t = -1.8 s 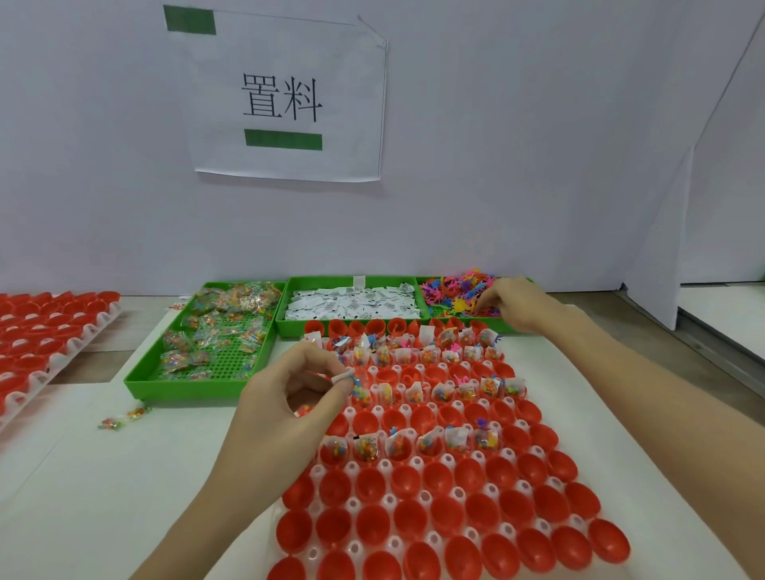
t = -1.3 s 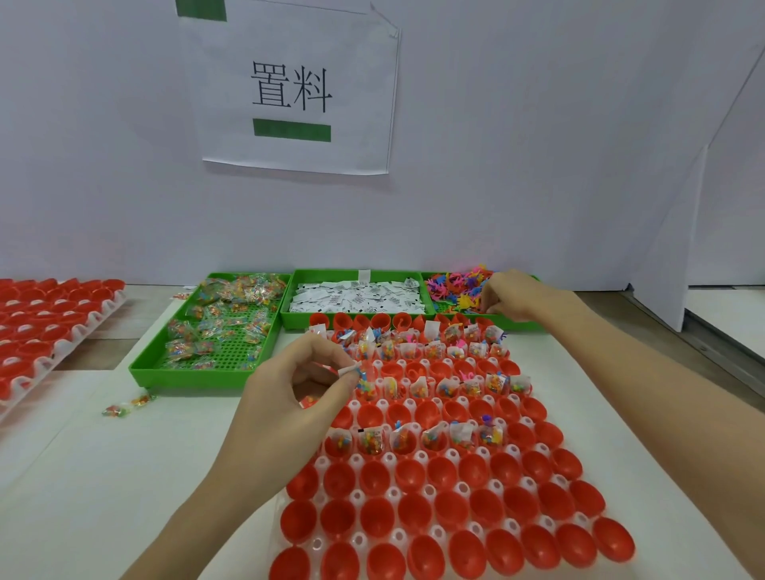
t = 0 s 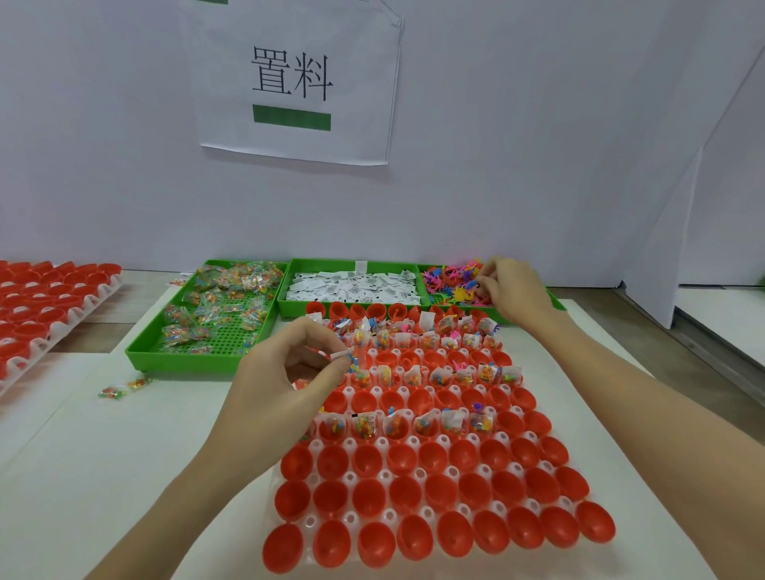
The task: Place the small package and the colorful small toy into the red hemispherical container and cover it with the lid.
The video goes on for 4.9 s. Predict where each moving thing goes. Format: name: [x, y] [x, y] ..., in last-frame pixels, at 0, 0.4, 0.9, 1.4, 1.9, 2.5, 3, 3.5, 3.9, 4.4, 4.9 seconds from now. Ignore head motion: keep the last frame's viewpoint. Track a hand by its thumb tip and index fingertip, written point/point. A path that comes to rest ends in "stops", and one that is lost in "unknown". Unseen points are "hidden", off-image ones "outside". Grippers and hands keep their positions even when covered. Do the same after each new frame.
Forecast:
small candy packet with white slip: [347, 356] [341, 356] [301, 324] [398, 387] [423, 388] [511, 396] [513, 426] [516, 426] [515, 424] stops
small pink plastic toy: [484, 280] [504, 277] [526, 307] [415, 372] hidden hidden hidden hidden hidden hidden hidden
left hand: [347, 359]/[344, 358] [342, 358]/[338, 357] [304, 331]/[302, 321] [395, 393]/[391, 367] [423, 395]/[419, 380] [509, 398]/[501, 386] [508, 410]/[512, 410] [505, 409]/[510, 403] [508, 395]/[509, 399] [508, 413]/[517, 414] [494, 392]/[504, 395]
right hand: [481, 274]/[483, 280] [500, 278]/[491, 271] [529, 312]/[527, 302] [415, 379]/[415, 367] [435, 389]/[424, 377] [510, 396]/[505, 386] [515, 418]/[515, 416] [517, 424]/[512, 417] [514, 429]/[506, 418] [516, 420]/[513, 413] [517, 398]/[509, 404]

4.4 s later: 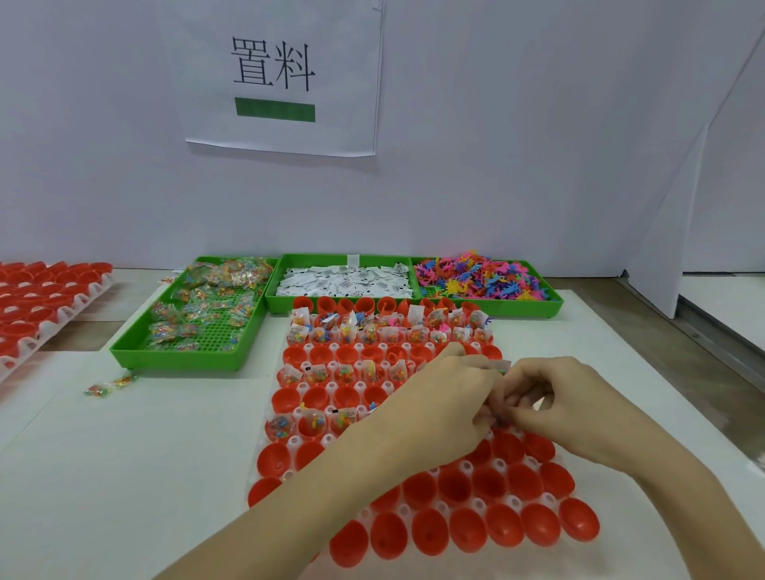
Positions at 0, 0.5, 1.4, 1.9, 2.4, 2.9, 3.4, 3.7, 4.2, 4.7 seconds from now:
left hand: [493, 407]/[502, 409] [477, 386]/[488, 389] [206, 342]/[203, 357] [221, 349]/[225, 344] [233, 363]/[237, 347] [253, 344]/[255, 321] [297, 353]/[314, 335] [284, 355]/[306, 334] stops
right hand: [502, 414]/[498, 408] [502, 392]/[493, 398] [488, 399]/[489, 426] [508, 347]/[506, 390] [513, 338]/[507, 380] [484, 340]/[464, 357] [393, 272]/[384, 278] [375, 296]/[380, 292] [387, 282]/[386, 283] [396, 259]/[397, 258]

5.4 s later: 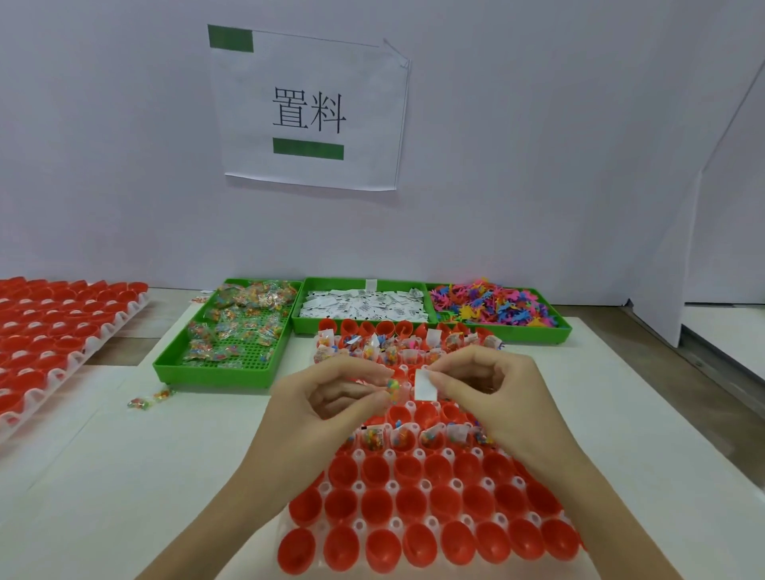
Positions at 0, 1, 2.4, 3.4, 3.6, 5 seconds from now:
small clear candy packet: [396, 390] [380, 389] [369, 384] [362, 374] [405, 407] [520, 413]
white paper slip: [426, 384] [379, 390] [369, 384] [362, 374] [406, 407] [520, 408]
light blue plastic toy: hidden hidden hidden [475, 370] [433, 402] hidden
left hand: [388, 401]/[387, 379] [375, 399]/[370, 397] [368, 394]/[361, 389] [360, 387]/[354, 381] [400, 416]/[396, 408] [512, 408]/[510, 402]
right hand: [431, 376]/[430, 372] [454, 321]/[439, 321] [477, 313]/[482, 312] [480, 371]/[469, 352] [436, 406]/[431, 371] [524, 421]/[519, 403]

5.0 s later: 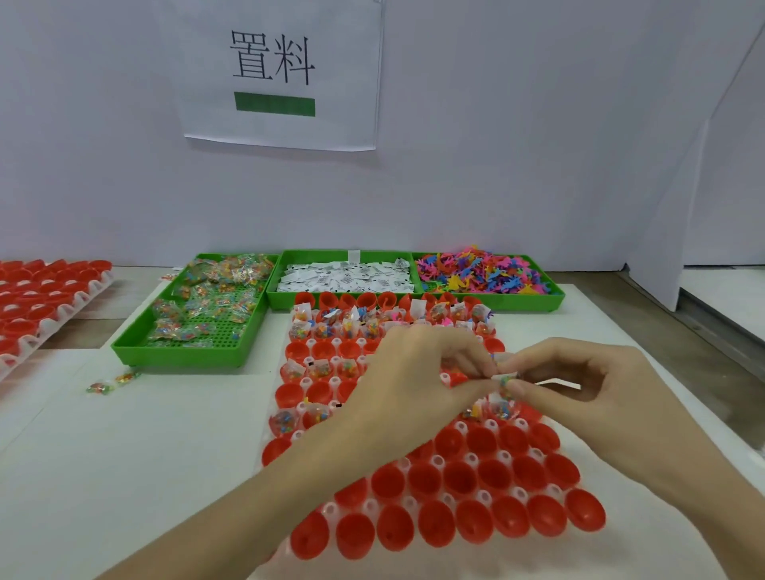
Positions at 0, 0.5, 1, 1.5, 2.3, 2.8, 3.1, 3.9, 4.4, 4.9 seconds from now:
small clear candy packet: [504, 384] [533, 396] [529, 397] [531, 402] [534, 410] stops
white paper slip: [504, 379] [534, 393] hidden hidden [535, 407] stops
small clear candy packet: hidden hidden hidden hidden hidden hidden hidden [224, 341] [227, 332] [230, 322]
left hand: [496, 380]/[493, 373] [524, 389]/[523, 386] [519, 386]/[524, 391] [532, 388]/[528, 397] [528, 389]/[526, 395] [471, 349]/[481, 342] [219, 331]/[213, 324] [196, 340]/[215, 342] [193, 322]/[207, 318] [241, 332]/[242, 315]
right hand: [509, 392]/[502, 374] [533, 402]/[535, 395] [527, 409]/[529, 402] [534, 404]/[534, 405] [539, 403]/[537, 405] [566, 367]/[551, 382] [558, 361]/[541, 375] [417, 287]/[411, 290] [386, 288]/[384, 282] [396, 261]/[394, 264]

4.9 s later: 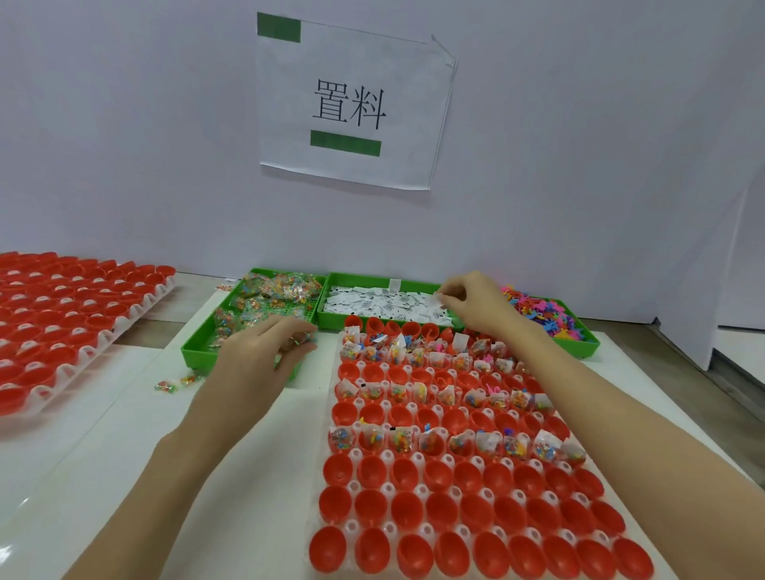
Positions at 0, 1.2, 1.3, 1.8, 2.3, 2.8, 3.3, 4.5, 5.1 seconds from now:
small clear candy packet: [299, 338] [432, 413] [432, 414] [413, 399] [407, 402] [404, 386] [417, 392] [469, 399] [389, 435]
white paper slip: [434, 300] [432, 415] [431, 416] [412, 405] [404, 405] [403, 390] [424, 394] [467, 395] [392, 434]
dark blue plastic toy: hidden hidden hidden hidden hidden [479, 304] [460, 358] [474, 387] [394, 411]
left hand: [307, 349]/[311, 333] [435, 414]/[435, 392] [435, 413]/[435, 395] [409, 397]/[419, 391] [401, 399]/[411, 390] [402, 386]/[407, 379] [418, 394]/[412, 386] [445, 410]/[451, 395] [390, 426]/[399, 401]
right hand: [442, 295]/[439, 298] [443, 396]/[435, 393] [444, 395]/[436, 392] [480, 356]/[468, 351] [484, 306]/[484, 304] [484, 299]/[487, 301] [467, 353]/[468, 349] [481, 397]/[474, 380] [406, 439]/[401, 420]

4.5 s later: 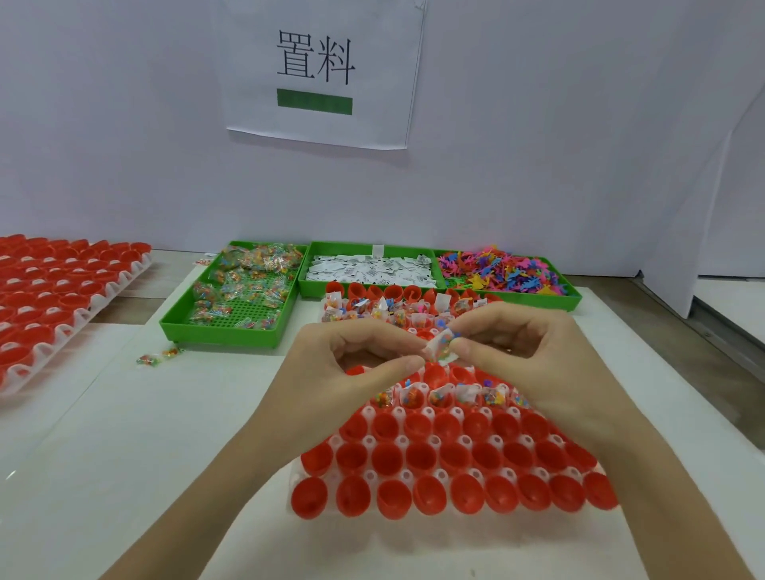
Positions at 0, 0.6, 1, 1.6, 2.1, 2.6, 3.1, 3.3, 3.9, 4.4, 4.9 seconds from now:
small clear candy packet: [442, 350] [364, 388] [315, 439] [317, 458] stops
white paper slip: [441, 347] [368, 387] [315, 435] hidden hidden [312, 453] stops
dark blue plastic toy: [447, 338] [369, 366] [312, 429] [313, 445] [310, 442] [321, 446] [322, 438] stops
small clear candy packet: hidden hidden hidden hidden hidden hidden hidden hidden hidden [341, 311] [360, 329]
left hand: [417, 361]/[423, 346] [363, 379]/[371, 354] [308, 441]/[310, 423] [317, 458]/[321, 432] [313, 453]/[324, 437] [315, 447]/[324, 428] [269, 314]/[265, 299] [273, 314]/[267, 333] [253, 331]/[266, 330] [339, 320]/[337, 309] [358, 336]/[356, 322]
right hand: [452, 346]/[446, 330] [378, 389]/[373, 372] [319, 445]/[324, 432] [328, 465]/[328, 461] [322, 453]/[315, 452] [417, 344]/[398, 370] [439, 330]/[421, 356] [446, 328]/[427, 356] [463, 316]/[445, 345] [457, 321]/[437, 349] [442, 285]/[426, 284]

